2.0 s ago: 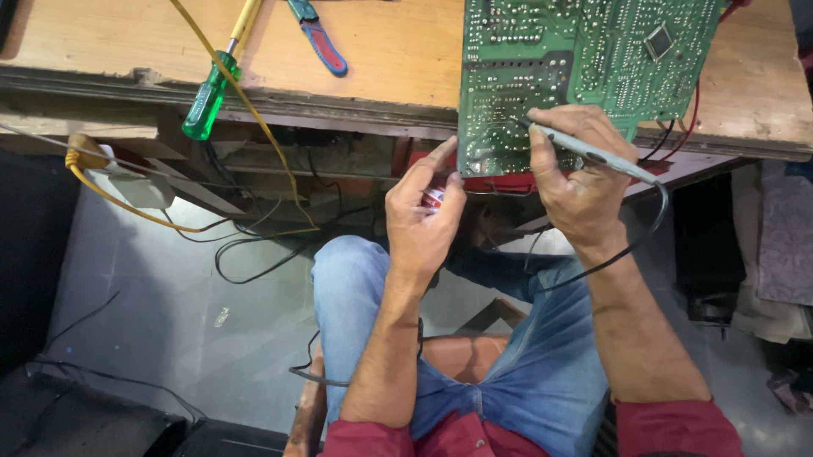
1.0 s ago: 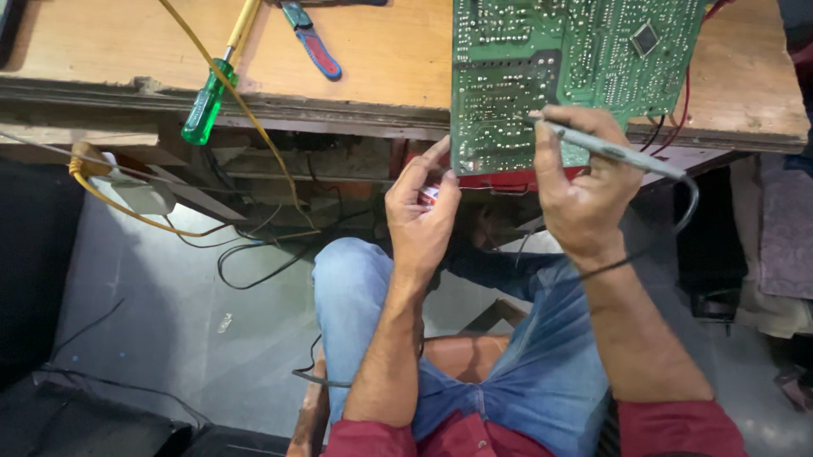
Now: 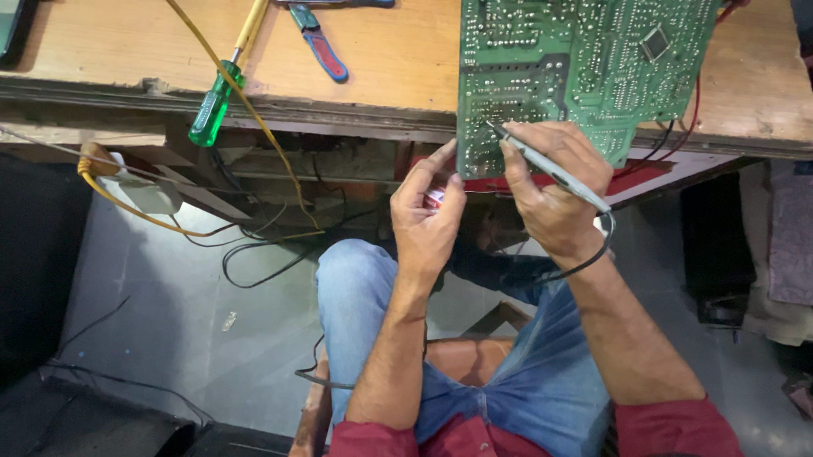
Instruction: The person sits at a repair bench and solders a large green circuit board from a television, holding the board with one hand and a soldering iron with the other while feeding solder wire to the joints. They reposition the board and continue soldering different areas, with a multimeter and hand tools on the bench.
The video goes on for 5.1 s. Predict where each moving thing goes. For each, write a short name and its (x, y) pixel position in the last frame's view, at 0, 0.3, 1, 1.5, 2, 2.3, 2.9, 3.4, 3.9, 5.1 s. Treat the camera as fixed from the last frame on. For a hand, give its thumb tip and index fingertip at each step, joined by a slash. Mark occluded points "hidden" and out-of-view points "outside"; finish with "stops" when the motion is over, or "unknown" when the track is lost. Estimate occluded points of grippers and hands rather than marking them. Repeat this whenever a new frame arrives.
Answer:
large green circuit board: (573, 60) (573, 58) (586, 41) stops
yellow soldering iron: hidden hidden hidden hidden hidden outside (320, 7) (604, 143) outside (739, 183)
gray multimeter probe with black lead: (549, 166) (551, 162) (703, 85) (787, 43) stops
small red and white solder wire spool: (434, 198) (434, 198) (430, 195) (361, 181) (100, 33) (179, 31) (167, 11) hidden hidden (406, 186)
left hand: (459, 177)/(455, 140) (460, 175)/(454, 139) (456, 173)/(451, 146) (380, 142)/(373, 115) outside outside outside (592, 357)/(612, 314) (725, 416)/(748, 383) (380, 155)/(401, 137)
right hand: (505, 143)/(511, 128) (505, 141)/(511, 126) (737, 78)/(738, 76) (712, 72)/(711, 77) (765, 165)/(753, 170) (660, 214)/(657, 216) (600, 222)/(602, 217) (558, 236)/(693, 172) outside (679, 202)/(656, 191)

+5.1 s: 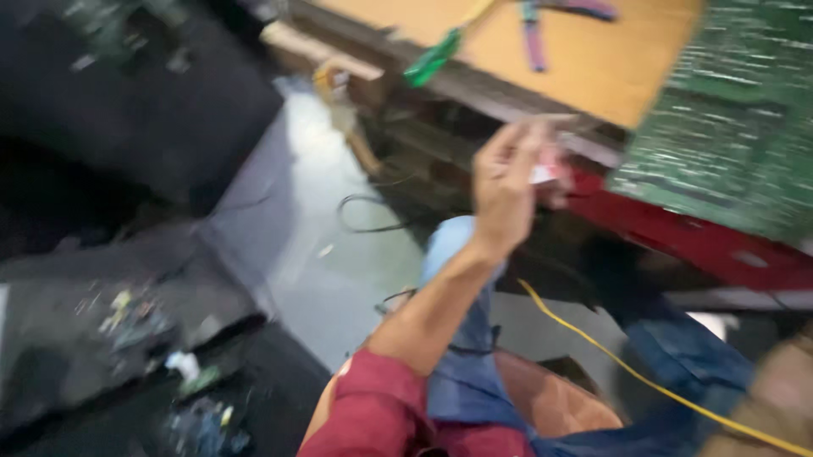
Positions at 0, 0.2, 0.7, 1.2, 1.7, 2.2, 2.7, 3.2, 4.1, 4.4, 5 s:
large green circuit board: (743, 108) (743, 108) (743, 108) (743, 108) outside outside outside outside outside outside outside
yellow soldering iron: outside outside (811, 287) (770, 276) (767, 272) (768, 272) (763, 271) (744, 274) (744, 273) (739, 275) (733, 274)
small red and white solder wire spool: (544, 168) (550, 143) (619, 100) (632, 119) (638, 123) (636, 122) (634, 123) (634, 126) (634, 128) stops
left hand: (536, 131)/(561, 124) (584, 121)/(588, 121) (664, 88)/(652, 84) (670, 110)/(664, 99) (675, 114)/(670, 101) (672, 113)/(666, 104) (672, 112)/(670, 93) (668, 116)/(669, 62) (670, 119)/(669, 102) stops
right hand: outside outside outside (783, 304)/(788, 288) (777, 297)/(786, 284) (777, 296)/(791, 282) (767, 298)/(780, 283) (749, 301)/(762, 285) (743, 297)/(768, 282) (738, 298)/(763, 284) (737, 303)/(758, 282)

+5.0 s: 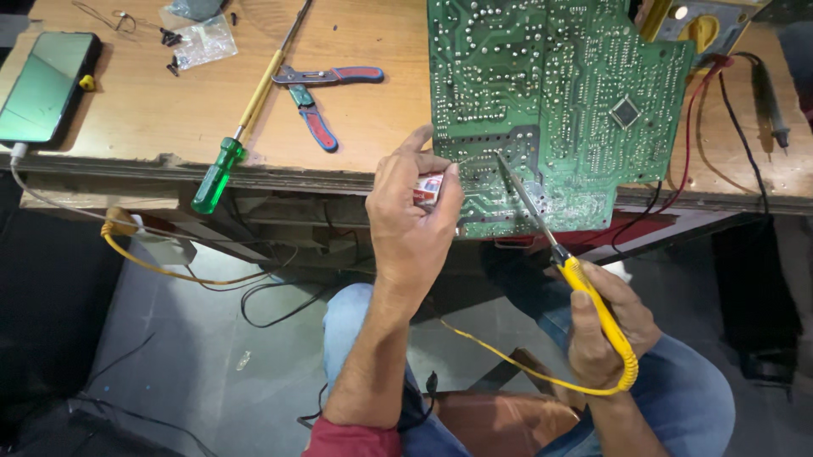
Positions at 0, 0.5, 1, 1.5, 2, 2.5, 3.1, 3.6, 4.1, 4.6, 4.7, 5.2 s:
yellow soldering iron: (569, 267) (573, 265) (574, 264) (570, 268) (568, 268) (611, 263) (622, 267) stops
small red and white solder wire spool: (428, 189) (428, 189) (427, 188) (429, 189) (423, 188) (434, 203) (449, 214) stops
left hand: (453, 172)/(442, 159) (453, 172)/(441, 157) (450, 169)/(442, 163) (452, 173)/(443, 164) (449, 171)/(440, 155) (462, 187)/(453, 177) (483, 198)/(474, 187) stops
right hand: (582, 292)/(589, 267) (583, 289)/(589, 266) (585, 288)/(594, 264) (579, 292)/(589, 268) (580, 291)/(589, 269) (646, 277)/(624, 263) (654, 284)/(634, 269) stops

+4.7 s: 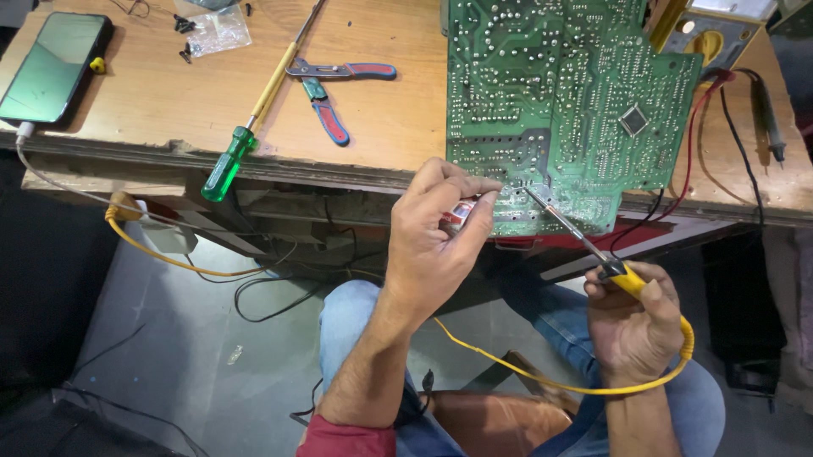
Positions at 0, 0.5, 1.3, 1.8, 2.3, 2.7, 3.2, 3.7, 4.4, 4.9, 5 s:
yellow soldering iron: (622, 274) (622, 276) (637, 226) (591, 228) (584, 224) (578, 229) (571, 232) (560, 238) (566, 235) (568, 236) (571, 232)
small red and white solder wire spool: (459, 213) (459, 214) (434, 149) (434, 153) (437, 152) stops
left hand: (492, 202)/(491, 185) (492, 202)/(492, 187) (460, 130)/(450, 121) (458, 137)/(451, 131) stops
right hand: (652, 290)/(633, 276) (651, 291)/(631, 276) (657, 251)/(650, 222) (607, 248)/(602, 225) (600, 243)/(595, 220) (586, 248)/(589, 229) (579, 252)/(582, 231) (565, 256)/(577, 235) (575, 254)/(582, 235) (576, 253)/(583, 231) (581, 251)/(587, 228)

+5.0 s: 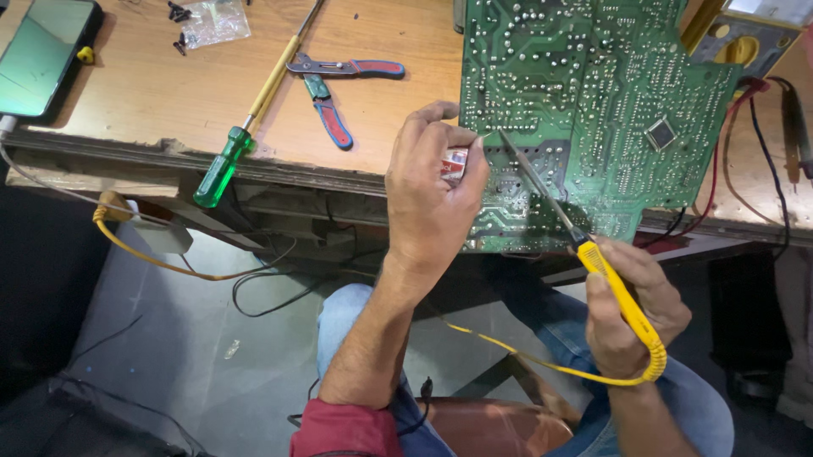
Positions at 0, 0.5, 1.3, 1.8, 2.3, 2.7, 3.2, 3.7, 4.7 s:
yellow soldering iron: (588, 253) (576, 259) (581, 257) (586, 254) (607, 243) stops
right hand: (598, 274)/(605, 250) (587, 279)/(596, 257) (588, 279)/(602, 256) (593, 276)/(605, 250) (611, 261)/(624, 241) (604, 263)/(616, 238) (609, 264)/(620, 240) stops

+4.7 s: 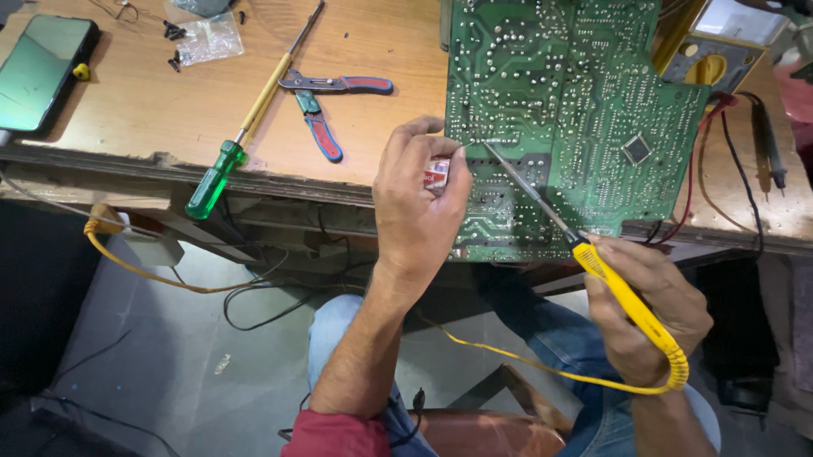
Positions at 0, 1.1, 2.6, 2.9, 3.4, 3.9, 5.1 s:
large green circuit board: (559, 124) (566, 152) (569, 161) (573, 165) (570, 167) (568, 170) (577, 133)
yellow soldering iron: (584, 254) (615, 248) (630, 251) (654, 249) (682, 265) (660, 268) (723, 206)
small red and white solder wire spool: (437, 175) (430, 191) (457, 198) (459, 205) (457, 200) (454, 197) (471, 204)
left hand: (460, 156)/(452, 146) (455, 178)/(446, 148) (472, 183)/(467, 169) (473, 192)/(470, 178) (473, 187)/(469, 175) (473, 183)/(467, 175) (493, 186)/(490, 182)
right hand: (592, 272)/(603, 248) (634, 272)/(632, 247) (658, 267)/(642, 247) (697, 266)/(665, 245) (591, 298)/(659, 269) (557, 300)/(638, 267) (599, 254)/(704, 199)

